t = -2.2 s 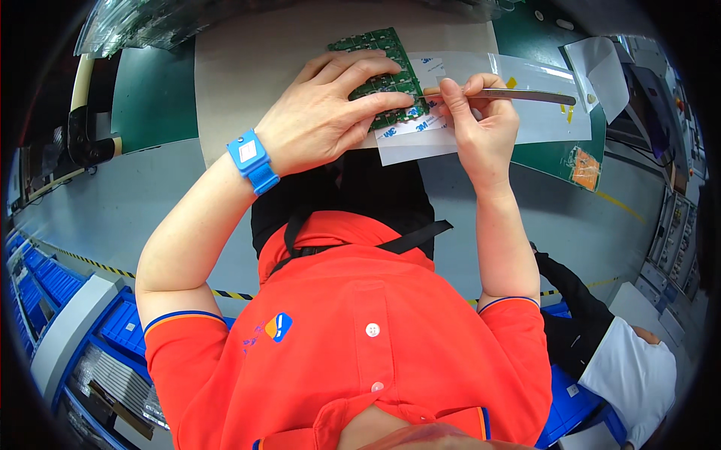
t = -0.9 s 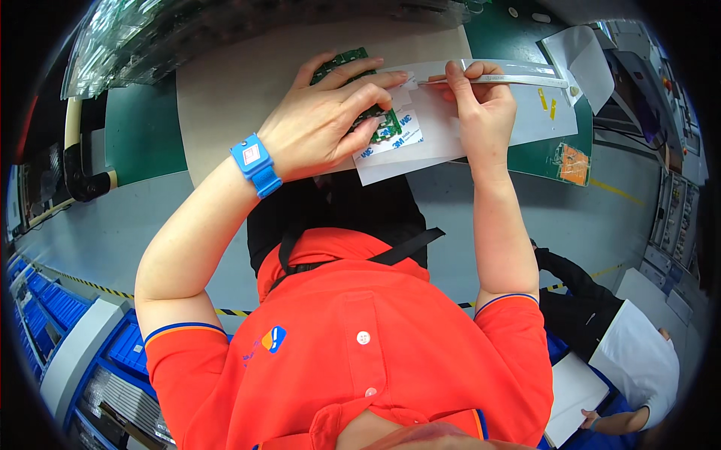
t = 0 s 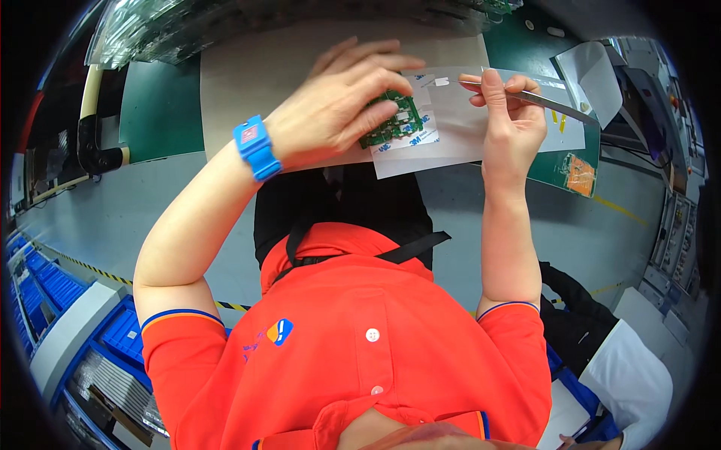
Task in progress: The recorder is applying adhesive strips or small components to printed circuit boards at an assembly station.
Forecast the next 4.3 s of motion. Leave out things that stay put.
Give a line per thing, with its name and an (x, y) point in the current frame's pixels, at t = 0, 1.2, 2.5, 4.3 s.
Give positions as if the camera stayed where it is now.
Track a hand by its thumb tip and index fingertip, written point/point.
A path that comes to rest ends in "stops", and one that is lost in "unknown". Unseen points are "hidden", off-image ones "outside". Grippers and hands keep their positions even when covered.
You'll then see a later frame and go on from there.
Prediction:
metal tweezers: (527, 97) (521, 90) (533, 98) (511, 83)
small white adhesive pad: (442, 81) (406, 119) stops
left hand: (383, 109)/(402, 93) (366, 109)/(395, 98) (364, 107)/(397, 97) (355, 107)/(396, 98)
right hand: (480, 73)/(497, 83) (466, 66)/(478, 75) (512, 77)/(499, 55) (482, 69)/(489, 73)

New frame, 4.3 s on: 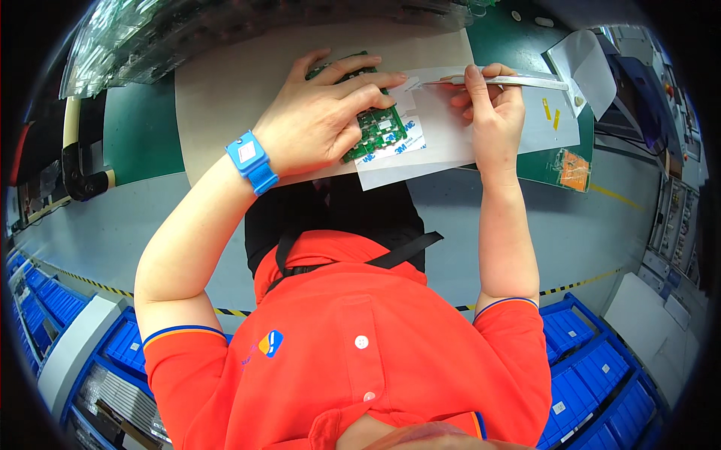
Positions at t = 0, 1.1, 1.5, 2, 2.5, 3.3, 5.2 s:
metal tweezers: (498, 80) (519, 93) (502, 93) (501, 88) (519, 98) (501, 89) (479, 98)
left hand: (334, 115)/(376, 102) (346, 115)/(379, 103) (352, 114)/(384, 102) (348, 114)/(383, 103) (349, 112)/(386, 101) (379, 108)/(391, 100) (344, 120)/(373, 93)
right hand: (466, 66)/(475, 70) (486, 74)/(498, 79) (470, 77)/(482, 81) (465, 72)/(474, 77) (486, 78)/(500, 85) (467, 74)/(476, 79) (426, 82)/(442, 85)

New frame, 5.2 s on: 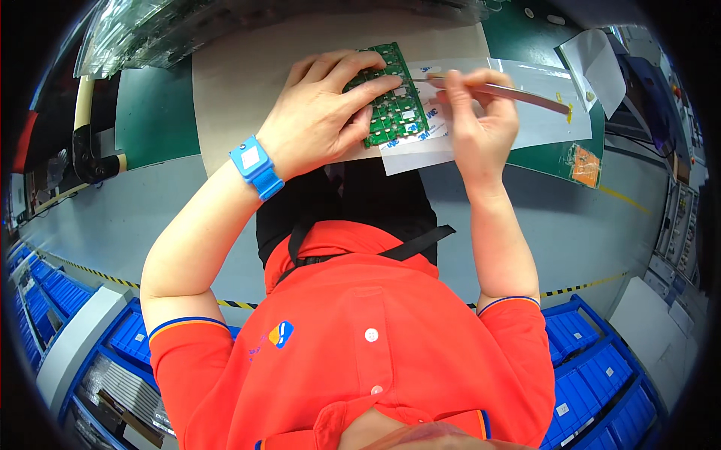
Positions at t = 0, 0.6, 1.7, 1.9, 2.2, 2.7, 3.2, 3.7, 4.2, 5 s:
metal tweezers: (496, 90) (518, 78) (515, 82) (512, 78) (512, 78) (512, 76) (506, 78) (485, 74) (507, 81) (506, 75)
left hand: (363, 107)/(392, 82) (360, 107)/(396, 84) (415, 109)/(408, 89) (409, 110)/(405, 90) (409, 109)/(417, 78) (407, 106)/(424, 70) (364, 91)/(371, 67) (361, 99)/(369, 73) (360, 97)/(388, 73) (357, 99)/(392, 73)
right hand: (445, 72)/(460, 76) (489, 60)/(492, 67) (484, 61)/(491, 69) (481, 61)/(489, 67) (478, 61)/(487, 67) (476, 61)/(486, 67) (468, 59)/(482, 65) (437, 59)/(453, 64) (459, 61)/(472, 66) (469, 58)/(479, 62)

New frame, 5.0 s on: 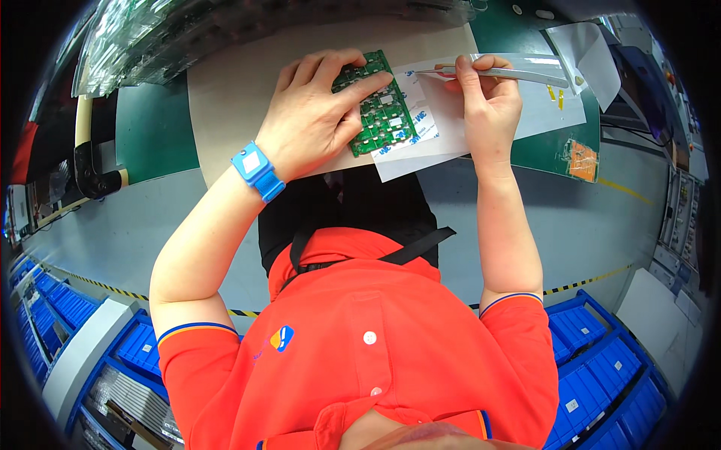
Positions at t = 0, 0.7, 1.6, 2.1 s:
left hand: (349, 107)/(382, 79) (350, 102)/(399, 82) (349, 103)/(396, 85) (353, 104)/(402, 83)

